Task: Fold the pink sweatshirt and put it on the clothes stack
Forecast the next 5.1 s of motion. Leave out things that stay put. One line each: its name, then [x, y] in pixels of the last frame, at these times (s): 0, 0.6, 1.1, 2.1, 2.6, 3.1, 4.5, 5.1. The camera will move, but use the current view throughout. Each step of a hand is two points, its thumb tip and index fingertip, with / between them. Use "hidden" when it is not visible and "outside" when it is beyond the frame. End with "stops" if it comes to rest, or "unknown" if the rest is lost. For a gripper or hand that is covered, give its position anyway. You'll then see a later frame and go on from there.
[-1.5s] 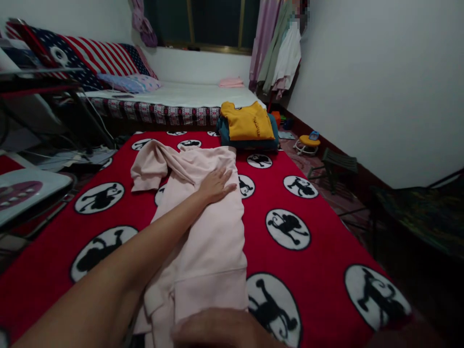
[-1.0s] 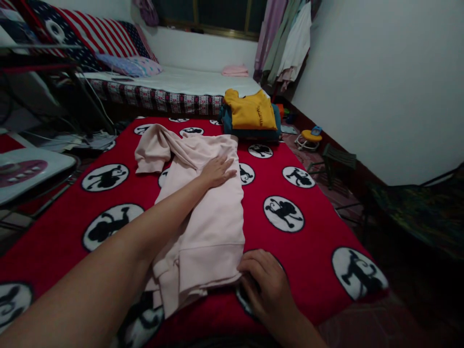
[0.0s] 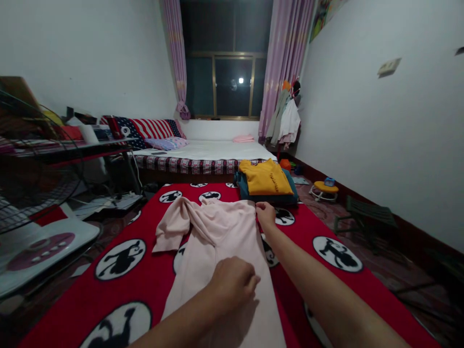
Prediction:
pink sweatshirt: [219, 251] [218, 251] [216, 251] [211, 266] [213, 282] [222, 329] [229, 270] [231, 262]
left hand: [255, 280]/[254, 287] [271, 279]/[262, 249] [271, 279]/[262, 250] [181, 220]/[173, 212] unknown
right hand: [259, 209]/[254, 206] [251, 212]/[254, 213] [254, 205]/[255, 206] [220, 236]/[228, 221] [223, 235]/[229, 221] [255, 216]/[242, 220] [263, 236]/[267, 247] [243, 199]/[243, 196]

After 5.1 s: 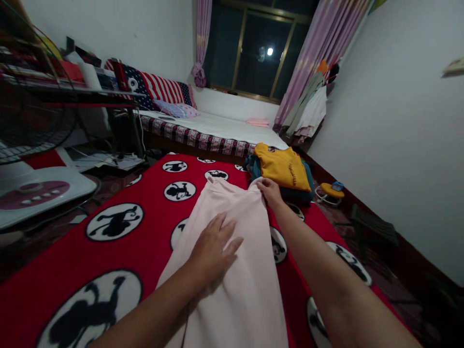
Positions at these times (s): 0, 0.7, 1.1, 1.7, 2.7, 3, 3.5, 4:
pink sweatshirt: [231, 246] [224, 268] [221, 298] [221, 287] [240, 223] [230, 227] [228, 237] [230, 243]
left hand: [238, 243]/[239, 225] [219, 223]/[220, 220] [232, 307]/[243, 273] [125, 339]/[176, 343] [204, 225]/[205, 221] [206, 229]/[201, 225] [193, 248]/[188, 246] [164, 291]/[163, 285]
right hand: [256, 185]/[255, 182] [235, 224]/[229, 215] [242, 332]/[231, 288] outside [291, 224]/[266, 226] [263, 240]/[268, 228] [270, 255]/[269, 249] [279, 295]/[286, 288]

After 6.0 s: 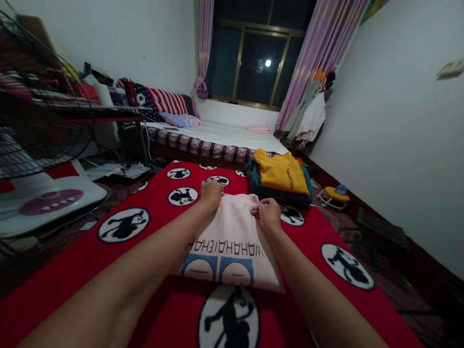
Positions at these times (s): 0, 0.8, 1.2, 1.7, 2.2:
left hand: [223, 188]/[223, 191] [232, 208]/[232, 195] [208, 212]/[207, 199] [197, 234]/[196, 229] [199, 228]/[190, 224]
right hand: [259, 201]/[259, 199] [239, 209]/[244, 198] [244, 214]/[251, 203] [260, 245]/[257, 237] [264, 238]/[272, 227]

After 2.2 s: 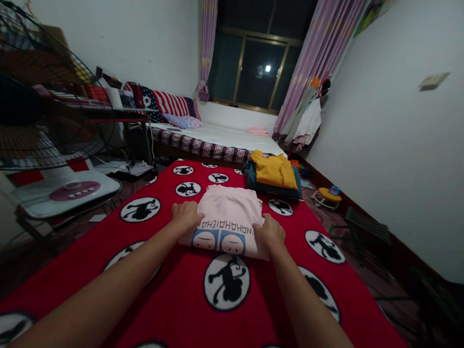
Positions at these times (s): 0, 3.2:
pink sweatshirt: [227, 220] [271, 164]
left hand: [203, 214]/[195, 212] [236, 233]/[243, 228]
right hand: [256, 224]/[264, 216] [281, 160]/[283, 163]

